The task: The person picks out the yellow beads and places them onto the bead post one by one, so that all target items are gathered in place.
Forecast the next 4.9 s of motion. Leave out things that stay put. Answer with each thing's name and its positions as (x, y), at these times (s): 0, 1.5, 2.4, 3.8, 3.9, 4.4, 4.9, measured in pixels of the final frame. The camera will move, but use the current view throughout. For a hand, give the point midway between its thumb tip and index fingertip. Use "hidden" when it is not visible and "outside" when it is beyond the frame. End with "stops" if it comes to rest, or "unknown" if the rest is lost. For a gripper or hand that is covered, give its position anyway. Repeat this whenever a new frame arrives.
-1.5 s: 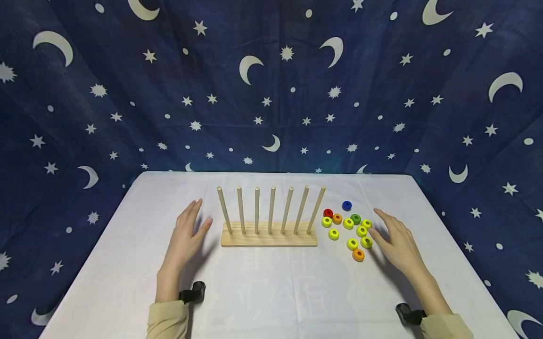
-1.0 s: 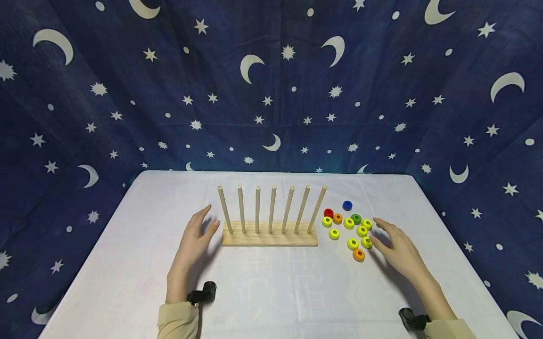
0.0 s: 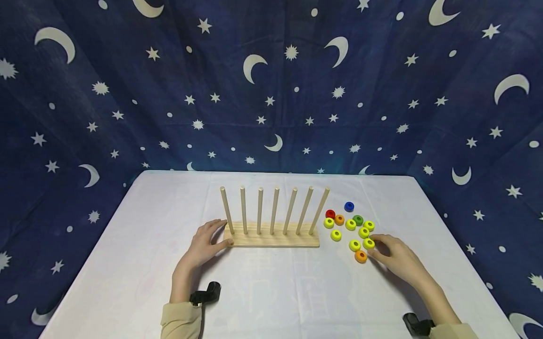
yellow bead: (369, 243) (369, 244) (372, 236) (363, 218) (362, 217) (358, 214) (358, 209)
right hand: (371, 245) (372, 248) (375, 239) (365, 219) (364, 219) (360, 215) (361, 210)

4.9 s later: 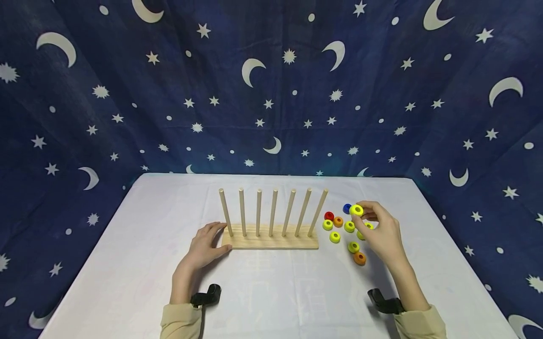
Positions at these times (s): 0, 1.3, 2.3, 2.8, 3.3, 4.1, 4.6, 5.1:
yellow bead: (356, 210) (347, 197) (329, 185) (325, 185) (326, 187) (326, 188) (325, 192) (317, 215)
right hand: (359, 211) (349, 199) (330, 185) stops

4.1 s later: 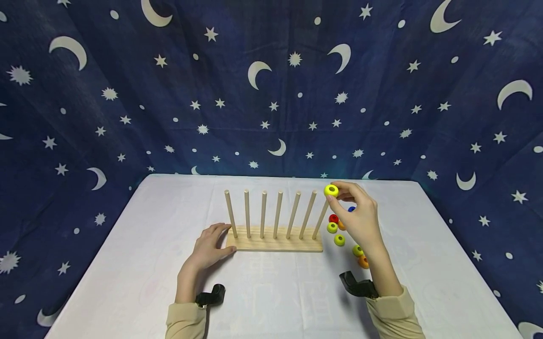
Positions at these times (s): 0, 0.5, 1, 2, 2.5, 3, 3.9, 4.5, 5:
yellow bead: (331, 190) (330, 194) (321, 217) (313, 237) stops
right hand: (333, 191) (334, 191) (334, 190) (354, 204) (365, 210) (378, 216) (375, 231) (372, 237) (371, 239)

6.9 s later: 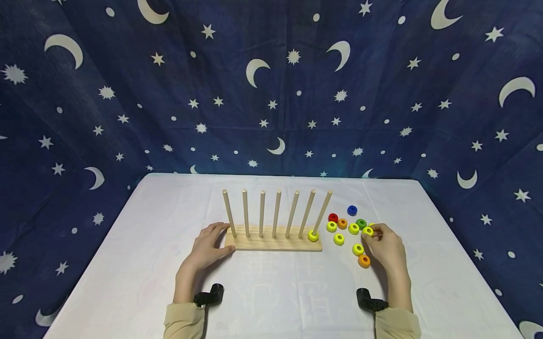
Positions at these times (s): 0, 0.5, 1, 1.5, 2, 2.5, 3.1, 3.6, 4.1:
yellow bead: (368, 231) (372, 226) (377, 220) (382, 217) (381, 214) (376, 207) (368, 195) (358, 191) (345, 189)
right hand: (372, 235) (376, 229) (381, 221) (385, 218) (385, 214) (381, 207) (371, 196) (361, 192) (348, 190)

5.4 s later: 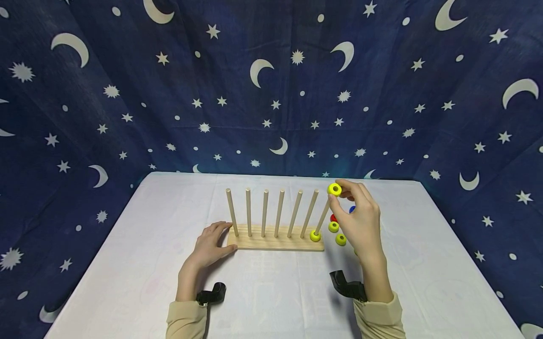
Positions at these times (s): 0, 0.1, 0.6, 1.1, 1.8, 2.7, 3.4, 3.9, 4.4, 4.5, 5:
yellow bead: (334, 189) (334, 190) (334, 192) (316, 231) stops
right hand: (336, 191) (336, 191) (335, 193) (336, 192) (343, 195) (357, 207) (359, 213) (362, 218) (361, 222) stops

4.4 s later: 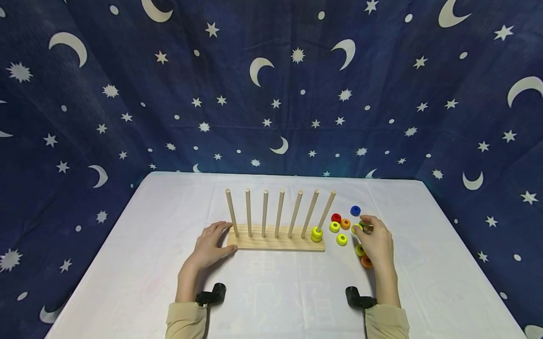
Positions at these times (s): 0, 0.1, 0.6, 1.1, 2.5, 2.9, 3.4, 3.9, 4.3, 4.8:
yellow bead: (356, 229) (356, 229) (357, 228) (355, 229) (355, 229) (357, 226) (360, 222) (362, 216) (362, 212) (363, 207)
right hand: (362, 222) (361, 223) (360, 225) (358, 229) (358, 230) (359, 227) (363, 222) (365, 217) (366, 212) (366, 208)

